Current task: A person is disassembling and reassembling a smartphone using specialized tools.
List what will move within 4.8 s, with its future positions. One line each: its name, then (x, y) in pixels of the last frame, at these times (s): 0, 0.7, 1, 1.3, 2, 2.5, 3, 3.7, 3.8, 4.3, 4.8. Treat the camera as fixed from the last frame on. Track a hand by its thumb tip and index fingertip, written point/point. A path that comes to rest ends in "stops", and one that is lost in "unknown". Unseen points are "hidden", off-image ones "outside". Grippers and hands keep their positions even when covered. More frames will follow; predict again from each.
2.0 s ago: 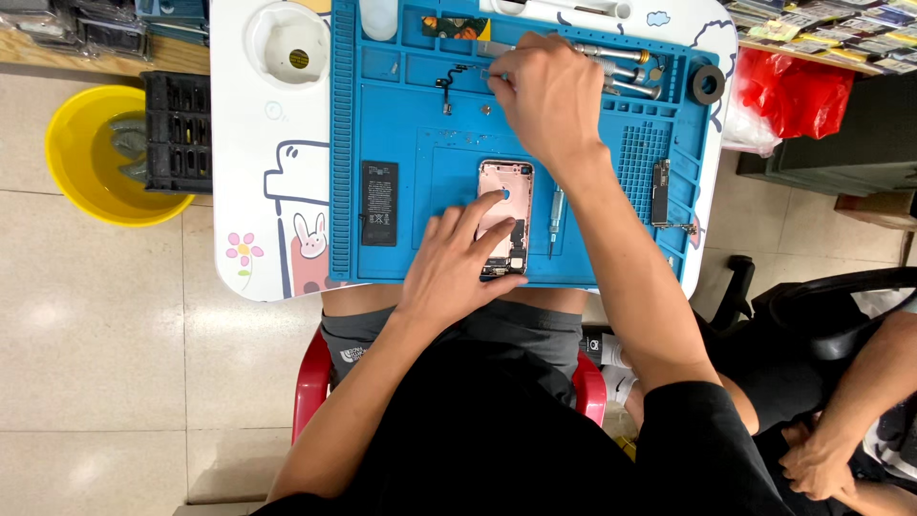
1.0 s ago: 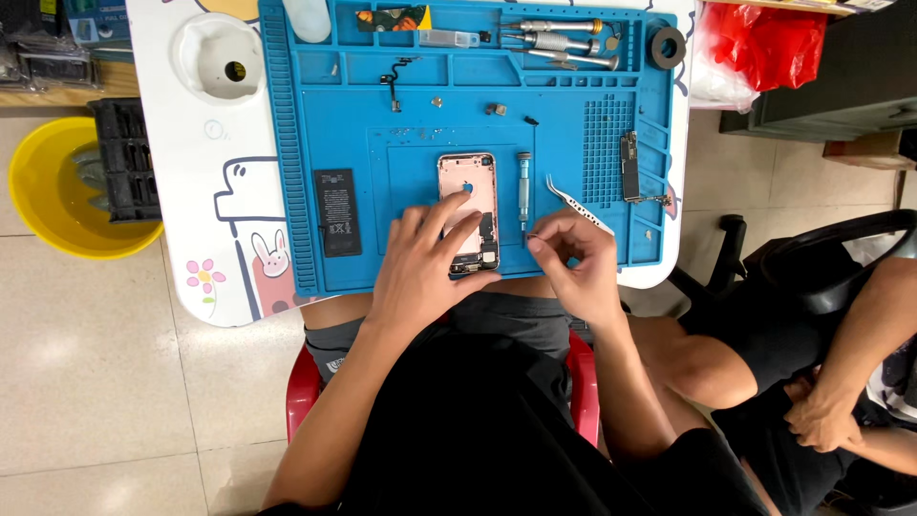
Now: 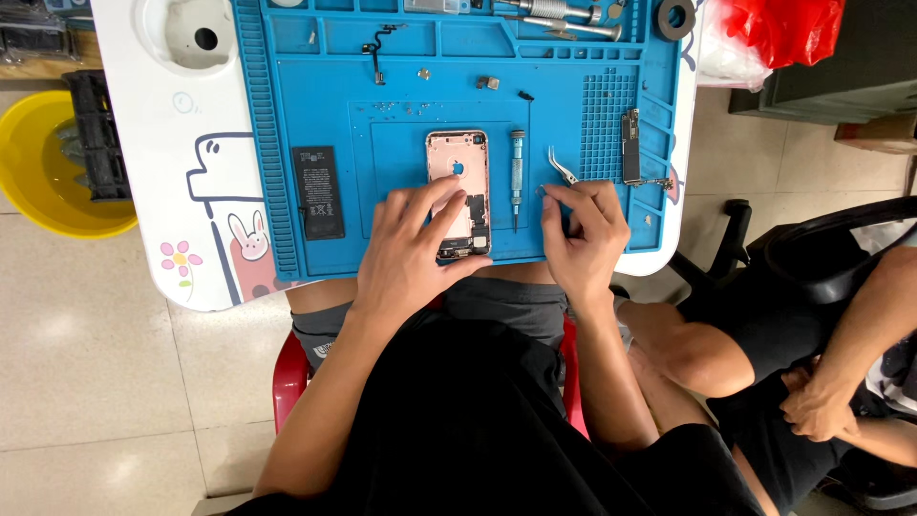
left hand: (491, 259)/(465, 200) (489, 260)/(462, 203) (489, 261)/(461, 205) (488, 259)/(460, 206) (487, 259)/(460, 206) (486, 259)/(461, 205) (484, 260)/(463, 199) (484, 261)/(468, 201) (481, 261)/(467, 204) (479, 262)/(465, 212) (480, 259)/(464, 220)
right hand: (555, 195)/(548, 187) (553, 198)/(542, 191) (551, 198)/(541, 191) (550, 198)/(540, 191) (550, 199)/(541, 192) (540, 204)/(532, 194) (491, 218)/(477, 201) (488, 215)/(478, 193) (488, 215)/(476, 194) (482, 211)/(479, 205) (488, 221)/(487, 225)

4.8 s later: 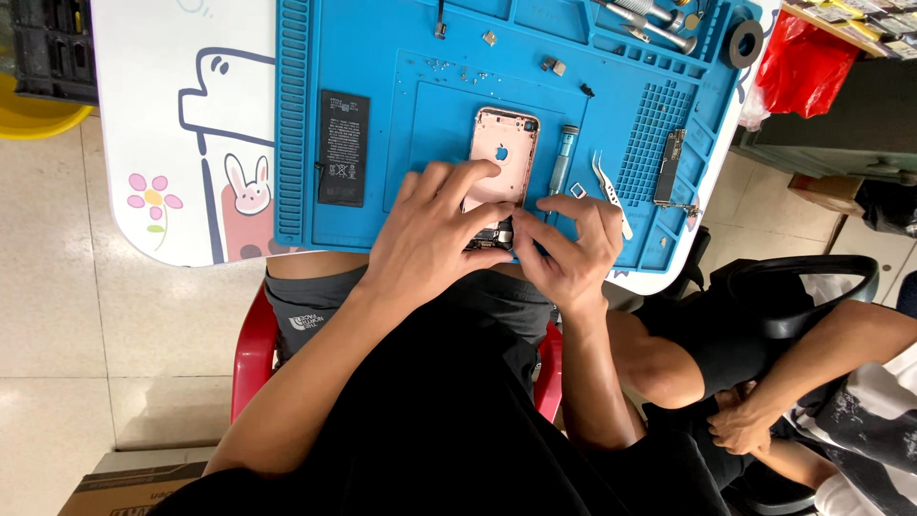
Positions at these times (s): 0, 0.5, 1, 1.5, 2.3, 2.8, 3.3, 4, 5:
teal precision screwdriver: (560, 166) (560, 166) (560, 166) (560, 166) (560, 166) (560, 166) (560, 166) (560, 166) (677, 210)
left hand: (505, 258)/(501, 214) (507, 254)/(499, 218) (505, 256)/(504, 204) (499, 255)/(510, 190) (504, 255)/(502, 190) (503, 255)/(506, 192) (504, 256)/(504, 195) stops
right hand: (521, 219)/(518, 222) (523, 216)/(521, 220) (520, 215)/(519, 201) (523, 206)/(518, 196) (523, 218)/(511, 196) (526, 219)/(513, 196) (525, 221)/(513, 196) (561, 205)/(553, 200) (651, 201)/(664, 197)

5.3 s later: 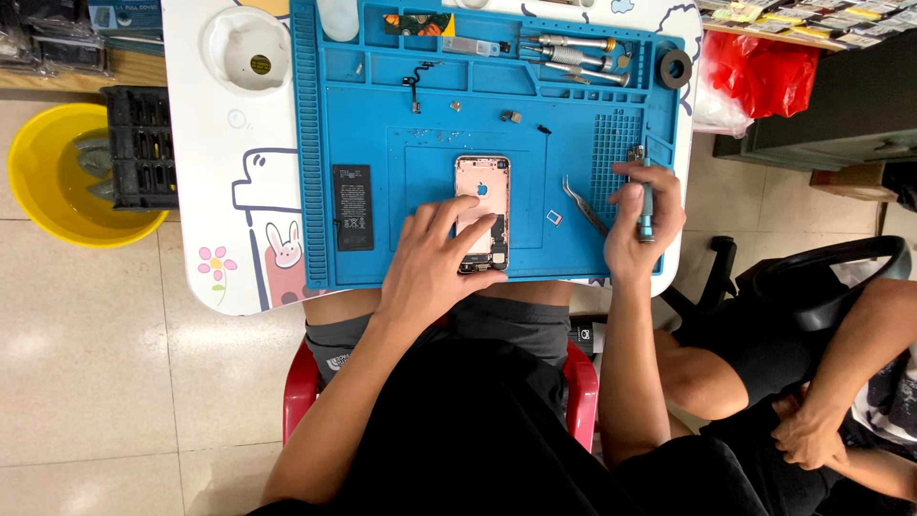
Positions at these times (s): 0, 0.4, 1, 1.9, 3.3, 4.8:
teal precision screwdriver: (646, 205) (645, 207) (627, 178) (603, 166) (594, 165) (594, 166)
left hand: (503, 274)/(492, 219) (503, 274)/(492, 220) (504, 271)/(488, 224) (505, 272)/(488, 224) (476, 277)/(493, 179) (474, 276)/(488, 214)
right hand: (639, 181)/(629, 174) (641, 179)/(641, 174) (625, 171)/(628, 156) (603, 175)/(612, 172) (598, 168)/(603, 170) (596, 170)/(601, 162)

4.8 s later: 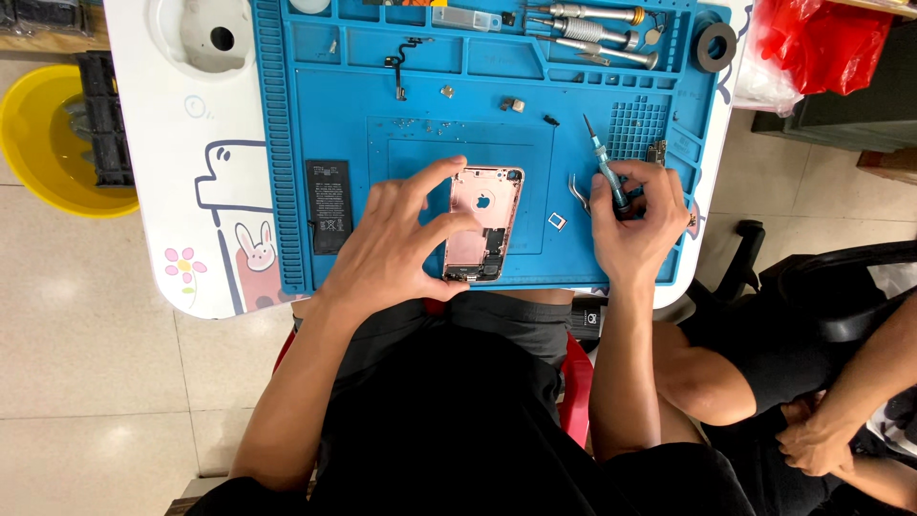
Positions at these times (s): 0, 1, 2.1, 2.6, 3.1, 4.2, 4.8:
small SIM card tray: (556, 221) (556, 221) (558, 219) (582, 207) (559, 208) (532, 213) (525, 208)
right hand: (607, 173)/(614, 165) (598, 200)/(593, 201) (558, 221)/(562, 215) (576, 215)/(576, 201) (567, 215)/(570, 202) (532, 218)/(530, 210) (502, 233)/(501, 227)

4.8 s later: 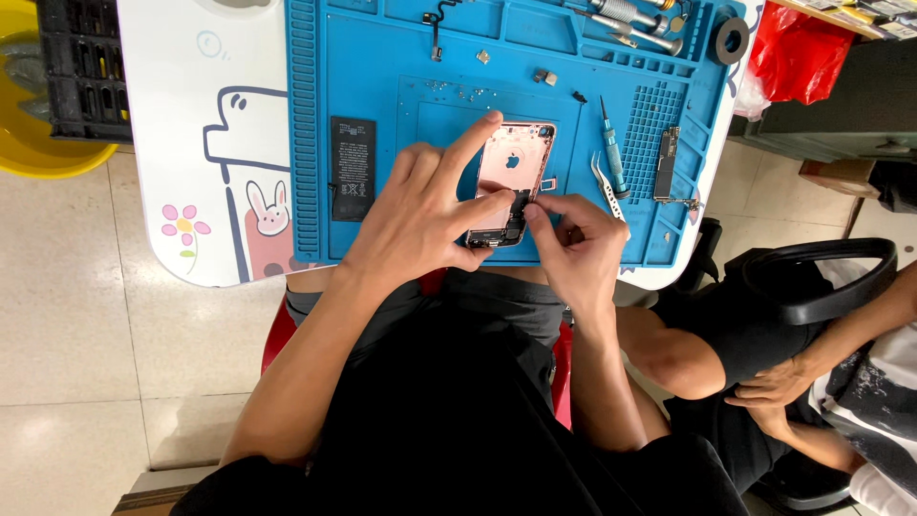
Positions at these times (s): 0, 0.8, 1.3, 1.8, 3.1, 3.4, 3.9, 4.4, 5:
pink phone housing: (510, 183) (511, 196) (501, 219) (492, 216) (504, 223) (512, 224) (531, 206) (522, 197) (518, 206)
phone logic board: (666, 163) (666, 163) (666, 163) (666, 163) (666, 163) (666, 163) (666, 163) (666, 157) (668, 190)
left hand: (487, 246)/(504, 196) (512, 248)/(500, 159) (504, 252)/(462, 132) (501, 257)/(430, 148) (512, 266)/(441, 169) (520, 269)/(468, 153) (495, 208)/(482, 144) (482, 182)/(475, 127) (491, 193)/(482, 141)
right hand: (532, 203)/(531, 197) (541, 205)/(528, 204) (535, 204)/(511, 210) (545, 285)/(527, 206) (504, 246)/(502, 225) (501, 270)/(515, 224) (589, 265)/(585, 198) (661, 176)/(680, 178) (660, 186)/(671, 185)

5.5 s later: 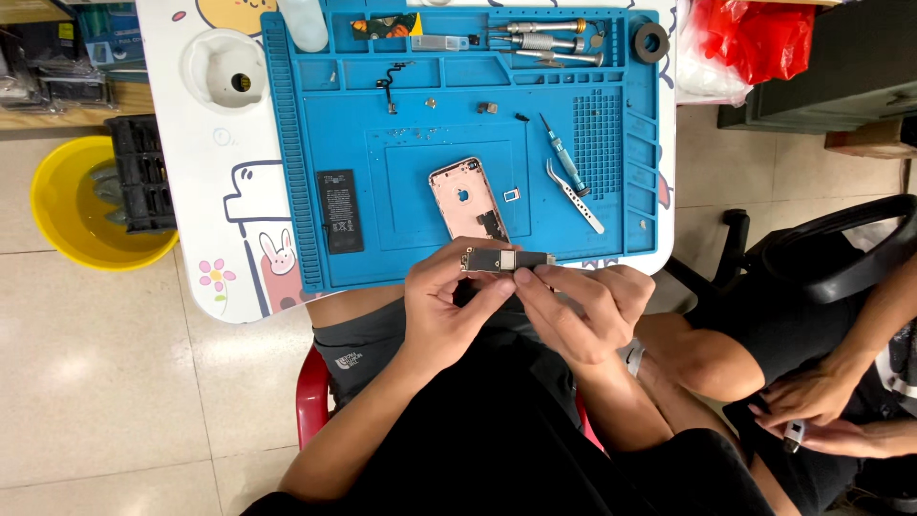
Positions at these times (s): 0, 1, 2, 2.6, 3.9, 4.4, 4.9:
phone logic board: (507, 259) (472, 244) (509, 243) (498, 248) (500, 255) (503, 239) (463, 202)
left hand: (518, 282)/(514, 260) (470, 249)/(473, 257) (498, 280)/(496, 264) (503, 288)/(501, 259) (502, 287)/(509, 253) (499, 280)/(498, 250) (468, 222)/(456, 203)
right hand: (521, 268)/(519, 277) (535, 259)/(517, 269) (544, 212)/(532, 211) (505, 275)/(517, 241) (503, 284)/(517, 260) (511, 246)/(516, 232) (546, 205)/(537, 197)

